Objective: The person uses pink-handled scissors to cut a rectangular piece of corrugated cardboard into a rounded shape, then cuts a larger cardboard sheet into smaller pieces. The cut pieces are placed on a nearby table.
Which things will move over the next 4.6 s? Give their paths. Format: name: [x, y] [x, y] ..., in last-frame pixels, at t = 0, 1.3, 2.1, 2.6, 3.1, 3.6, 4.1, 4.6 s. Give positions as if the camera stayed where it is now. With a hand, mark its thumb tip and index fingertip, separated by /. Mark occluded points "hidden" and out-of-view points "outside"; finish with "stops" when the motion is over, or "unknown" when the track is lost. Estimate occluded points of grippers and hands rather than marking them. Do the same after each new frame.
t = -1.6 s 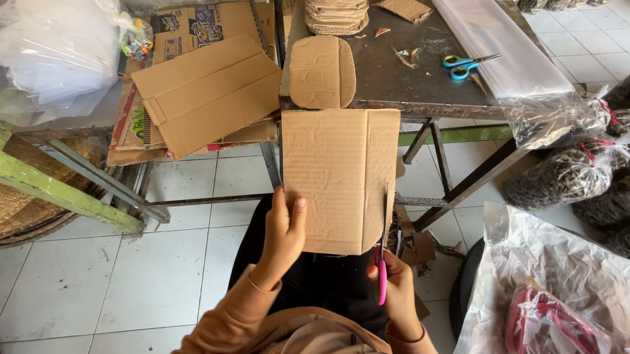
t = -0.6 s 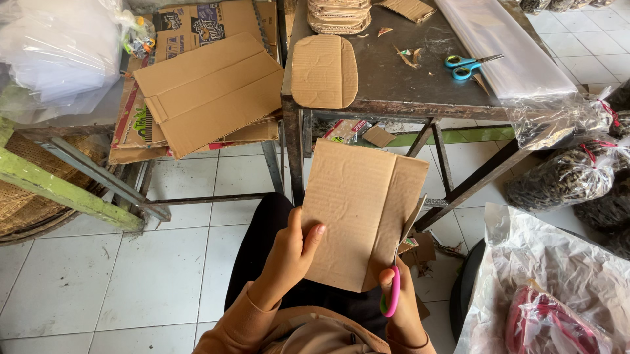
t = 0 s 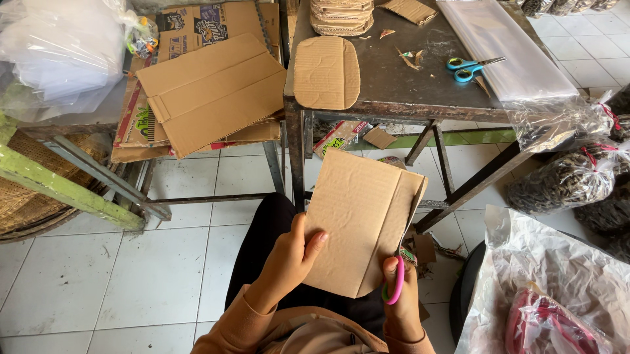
pink-handled scissors: [401, 248] [442, 245] [401, 242] [389, 244] [387, 241] [381, 247] [389, 248] [382, 246]
corrugated cardboard piece: [360, 222] [348, 235] [330, 191] [320, 193] [316, 187] [317, 179] [314, 175] [345, 220]
left hand: [325, 235]/[313, 221] [329, 224]/[333, 205] [341, 226]/[348, 221] [331, 233]/[331, 239] [322, 230]/[323, 220] [313, 225]/[317, 199] [315, 212]/[314, 200] [307, 215]/[305, 209]
right hand: [393, 261]/[389, 275] [416, 259]/[411, 254] [379, 255]/[371, 252] [382, 271]/[368, 257] [374, 268]/[374, 267] [366, 272]/[364, 271] [372, 266]/[373, 280] [377, 272]/[366, 267]

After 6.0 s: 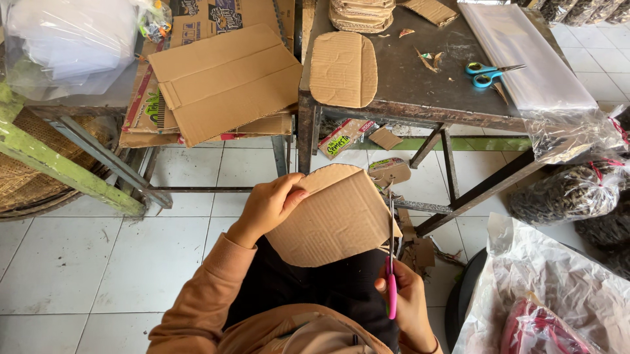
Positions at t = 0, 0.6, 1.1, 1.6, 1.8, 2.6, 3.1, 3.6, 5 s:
pink-handled scissors: [392, 256] [419, 246] [467, 245] [453, 240] [417, 244] [385, 252] [392, 254] [396, 251] [407, 250]
corrugated cardboard piece: [330, 216] [329, 216] [383, 209] [324, 197] [308, 176] [318, 193] [329, 202] [335, 208] [358, 179]
left hand: [308, 193]/[301, 178] [321, 191]/[317, 179] [335, 224]/[293, 203] [348, 231]/[354, 230] [331, 212]/[334, 207] [351, 232]/[355, 230] [353, 244]/[360, 240] [354, 252]/[360, 249] [336, 217]/[339, 210]
right hand: [375, 279]/[382, 281] [400, 272]/[391, 260] [426, 248]/[429, 236] [413, 244]/[417, 244] [413, 263]/[378, 249] [379, 281]/[366, 273] [386, 281]/[372, 271] [389, 269]/[374, 270] [388, 265]/[390, 271]

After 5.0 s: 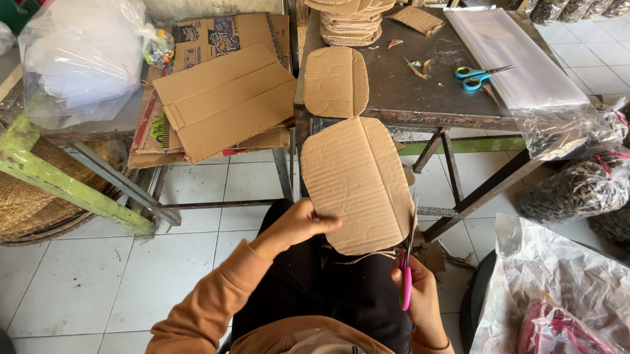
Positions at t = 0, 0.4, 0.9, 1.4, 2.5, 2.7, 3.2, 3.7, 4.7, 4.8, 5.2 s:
pink-handled scissors: [408, 253] [391, 249] [382, 248] [389, 264] [406, 260] [405, 257] [406, 253] [412, 253] [414, 279] stops
corrugated cardboard piece: [356, 185] [336, 184] [324, 180] [348, 201] [365, 226] [362, 224] [361, 232] [362, 242] [350, 251] [347, 251] [337, 259]
left hand: [337, 222]/[340, 216] [304, 190]/[296, 177] [293, 186]/[277, 167] [316, 199]/[297, 174] [336, 220]/[323, 193] [336, 220]/[322, 193] [337, 226]/[325, 200] [341, 235]/[330, 205] [339, 231]/[344, 201] [337, 230]/[343, 200] [336, 230]/[350, 208]
right hand: [390, 268]/[394, 274] [375, 269]/[376, 266] [366, 271]/[368, 266] [372, 285]/[373, 271] [395, 284]/[385, 271] [388, 271]/[388, 279] [393, 270]/[390, 277] [398, 272]/[385, 260] [399, 302]/[397, 281] [398, 304]/[396, 282] [397, 302]/[393, 301]

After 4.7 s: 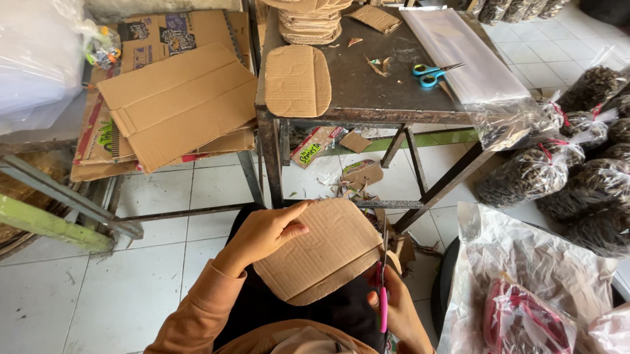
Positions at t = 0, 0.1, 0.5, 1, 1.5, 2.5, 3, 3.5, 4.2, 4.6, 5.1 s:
pink-handled scissors: [383, 272] [381, 273] [380, 275] [406, 257] [411, 250] [346, 265] [353, 260] [355, 253] [366, 252] [376, 250] [424, 239]
corrugated cardboard piece: [319, 251] [316, 252] [306, 260] [320, 267] [342, 234] [280, 211] [284, 214] [279, 209] [300, 212] [311, 221] [299, 215]
left hand: [306, 231]/[310, 201] [304, 231]/[308, 200] [304, 231]/[316, 208] [308, 237]/[308, 226] [335, 290]/[336, 254] [305, 235]/[316, 222] [310, 241]/[321, 231] [306, 236]/[317, 228] [318, 245]/[322, 234] [325, 253]/[326, 240] [314, 251]/[317, 243]
right hand: [370, 296]/[367, 276] [368, 298]/[366, 277] [368, 296]/[365, 295] [378, 274]/[369, 266] [388, 249]/[383, 242] [341, 297]/[327, 276] [346, 294]/[331, 277] [346, 282]/[344, 279] [357, 281]/[349, 270] [369, 277]/[357, 264] [411, 254]/[392, 251]

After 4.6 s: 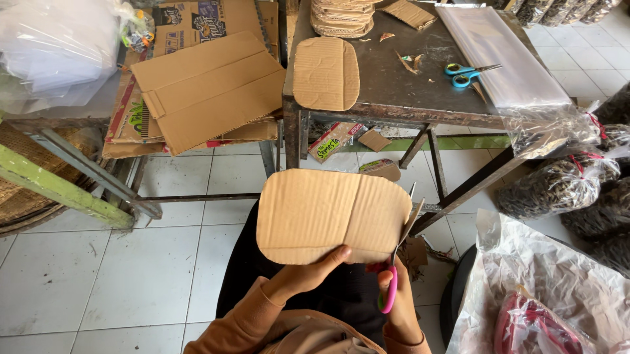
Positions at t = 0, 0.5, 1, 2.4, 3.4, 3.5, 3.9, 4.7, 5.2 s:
pink-handled scissors: [396, 252] [446, 245] [437, 251] [443, 251] [435, 251] [433, 251] [439, 236] [350, 247] [355, 247]
corrugated cardboard piece: [333, 216] [320, 209] [355, 221] [357, 231] [344, 248] [342, 253] [309, 170] [307, 162] [300, 163]
left hand: [345, 249]/[346, 236] [333, 247]/[336, 239] [343, 257]/[343, 238] [265, 219]/[317, 213] [276, 220]/[306, 223] [287, 229]/[307, 234] [288, 207]/[300, 195] [326, 219]/[329, 209] [333, 223]/[336, 221]
right hand: [388, 278]/[374, 263] [432, 259]/[411, 254] [399, 262]/[397, 248] [405, 267]/[405, 246] [398, 273]/[399, 256] [398, 275]/[398, 258] [431, 247]/[405, 242] [343, 273]/[328, 249] [349, 273]/[330, 256]

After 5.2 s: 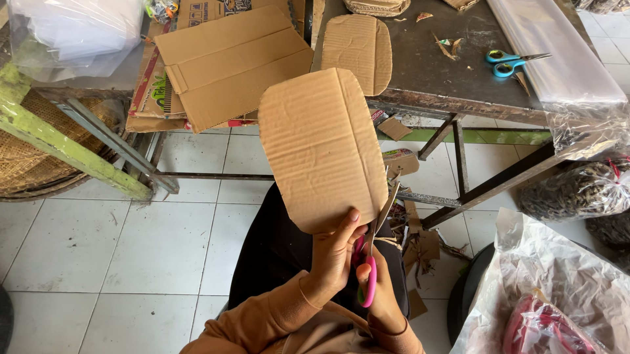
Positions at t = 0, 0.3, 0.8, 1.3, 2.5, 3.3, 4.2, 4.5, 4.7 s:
pink-handled scissors: [374, 241] [373, 240] [384, 243] [393, 246] [407, 248] [415, 244] [433, 245] [469, 245] [473, 252]
corrugated cardboard piece: [323, 150] [322, 150] [351, 157] [368, 167] [372, 208] [365, 226] [339, 210] [374, 228] [395, 206]
left hand: [353, 215]/[356, 213] [352, 216]/[352, 215] [362, 227]/[364, 229] [365, 240]/[366, 242] [357, 270]/[358, 268] [346, 284]/[344, 281] [307, 251]/[312, 236] [325, 245]/[331, 241] [328, 248]/[349, 215]
right hand: [368, 269]/[347, 248] [366, 269]/[353, 266] [375, 269]/[362, 266] [381, 271]/[366, 264] [394, 264]/[382, 274] [401, 268]/[389, 267] [422, 266]/[404, 262] [424, 253]/[426, 243] [428, 254]/[435, 240]

